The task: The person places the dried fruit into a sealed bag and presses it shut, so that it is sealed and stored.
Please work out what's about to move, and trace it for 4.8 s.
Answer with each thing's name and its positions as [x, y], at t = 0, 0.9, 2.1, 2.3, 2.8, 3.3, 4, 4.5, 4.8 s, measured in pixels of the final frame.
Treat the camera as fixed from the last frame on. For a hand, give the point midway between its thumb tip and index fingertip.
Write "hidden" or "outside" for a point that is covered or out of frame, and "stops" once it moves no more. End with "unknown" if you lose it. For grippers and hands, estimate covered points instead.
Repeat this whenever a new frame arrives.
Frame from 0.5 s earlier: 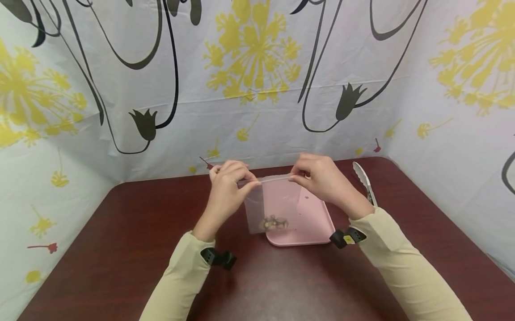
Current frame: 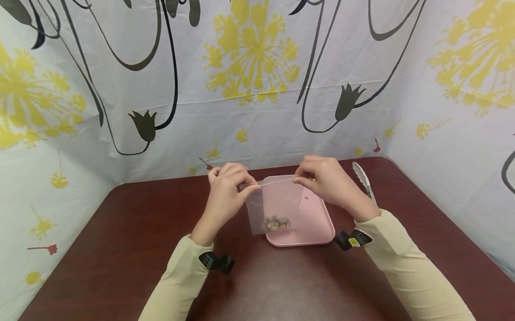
clear zip bag of dried fruit: [270, 208] [272, 207] [263, 193] [263, 189] [260, 185] [259, 188] [249, 195] [239, 199] [239, 202]
left hand: [263, 186] [257, 189] [240, 197] [242, 207] [253, 209] [249, 215] [237, 226] [224, 229] [222, 230]
right hand: [300, 181] [299, 180] [287, 167] [287, 164] [284, 160] [283, 160] [274, 162] [262, 165] [262, 170]

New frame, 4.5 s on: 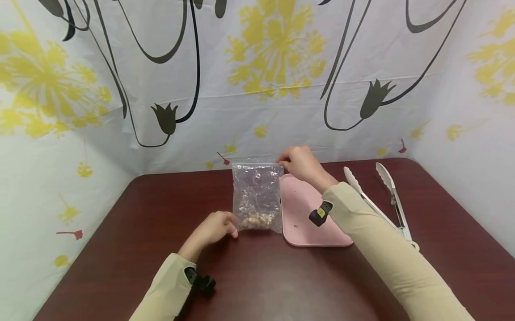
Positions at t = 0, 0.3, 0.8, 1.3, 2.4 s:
clear zip bag of dried fruit: [257, 196] [257, 199] [256, 202] [257, 206] [260, 209]
right hand: [283, 163] [281, 167] [280, 173] [278, 179] [282, 188]

